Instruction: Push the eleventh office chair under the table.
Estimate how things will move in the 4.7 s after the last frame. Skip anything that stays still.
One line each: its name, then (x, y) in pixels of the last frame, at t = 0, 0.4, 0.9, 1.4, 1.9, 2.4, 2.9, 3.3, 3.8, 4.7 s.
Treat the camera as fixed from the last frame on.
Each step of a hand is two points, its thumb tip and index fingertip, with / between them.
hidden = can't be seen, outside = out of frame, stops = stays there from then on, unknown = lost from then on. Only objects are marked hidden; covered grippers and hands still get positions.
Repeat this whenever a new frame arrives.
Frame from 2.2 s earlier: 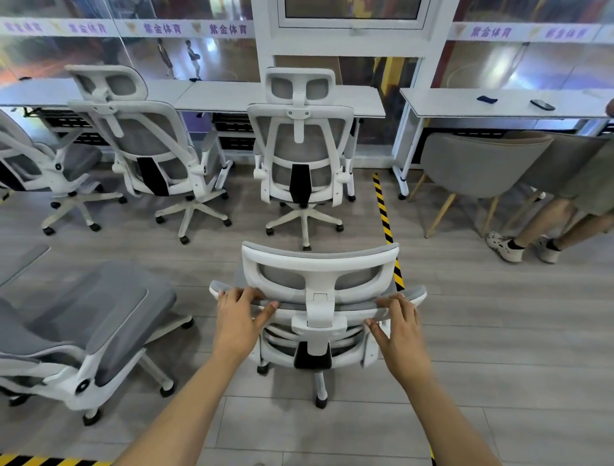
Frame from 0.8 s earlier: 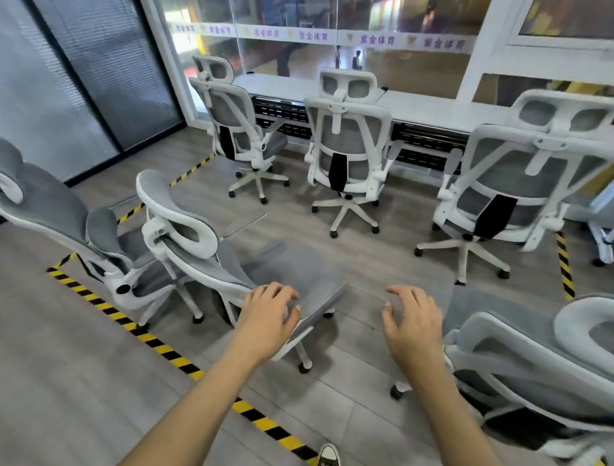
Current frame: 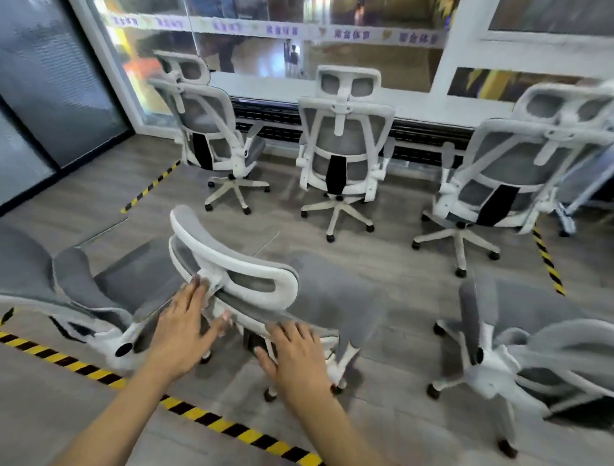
white office chair with grey mesh: (273, 303) (272, 310) (291, 295) (288, 280) (290, 272) (217, 258) stops
white office chair with grey mesh: (82, 293) (82, 293) (82, 293) (82, 293) (82, 293) (82, 293) (82, 293) (82, 293) (3, 273) outside
left hand: (227, 313)/(206, 280) (227, 311)/(220, 291) (236, 282)/(226, 273) (241, 259)/(232, 249) (240, 252)/(234, 237) (204, 261)/(205, 247) (16, 289)/(24, 273) outside outside outside
right hand: (259, 352)/(268, 336) (294, 337)/(294, 321) (326, 307)/(337, 295) (316, 272)/(331, 265) (317, 262)/(330, 257) (276, 250)/(278, 235) (85, 274)/(88, 251) outside outside outside

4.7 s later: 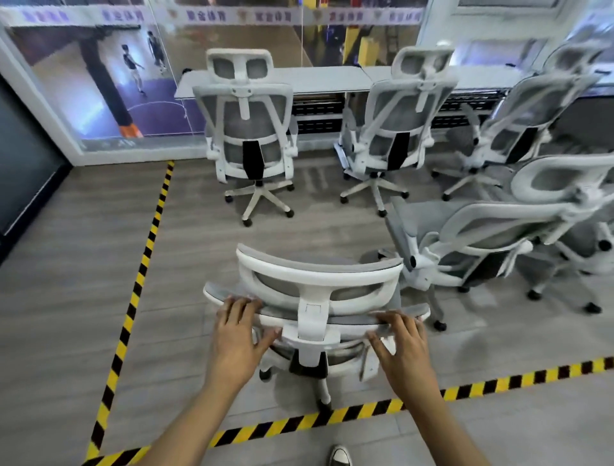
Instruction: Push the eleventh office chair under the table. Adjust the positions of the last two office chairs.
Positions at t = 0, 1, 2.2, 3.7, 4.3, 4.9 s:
white office chair with grey mesh: (475, 240) (475, 240) (475, 240) (476, 212) (491, 213) (475, 214)
white office chair with grey mesh: (315, 322) (255, 225) (264, 207) (300, 207) (494, 210) (494, 210)
left hand: (277, 324)/(262, 303) (230, 226)/(203, 206) (333, 208)/(332, 195) (324, 209)/(321, 202) (368, 194)/(364, 187) (537, 204)/(538, 192)
right hand: (368, 331)/(374, 318) (294, 213)/(296, 207) (426, 209)/(429, 193) (474, 205)/(475, 197) (476, 198)/(477, 185) (570, 209)/(575, 194)

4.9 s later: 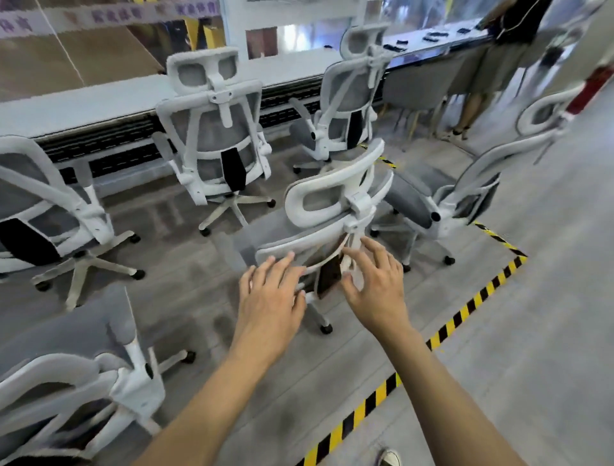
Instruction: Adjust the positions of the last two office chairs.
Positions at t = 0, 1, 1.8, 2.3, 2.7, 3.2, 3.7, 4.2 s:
white office chair with grey mesh: (460, 187) (460, 187) (460, 187) (475, 178) (465, 165) (468, 149) (484, 138) (501, 128)
white office chair with grey mesh: (307, 235) (307, 235) (307, 235) (307, 235) (313, 244) (306, 247) (310, 251) (312, 244)
left hand: (300, 294)/(300, 271) (516, 206)/(510, 194) (487, 157)/(479, 151) (474, 150)/(465, 147) (409, 162)/(398, 157) (396, 182)/(387, 177) (397, 183)/(386, 175) (422, 176)/(412, 171)
right hand: (346, 275)/(346, 252) (545, 199)/(543, 181) (508, 147)/(504, 135) (502, 157)/(502, 148) (480, 146)/(482, 140) (466, 140)/(469, 134) (471, 142)/(474, 136) (471, 138)/(466, 128)

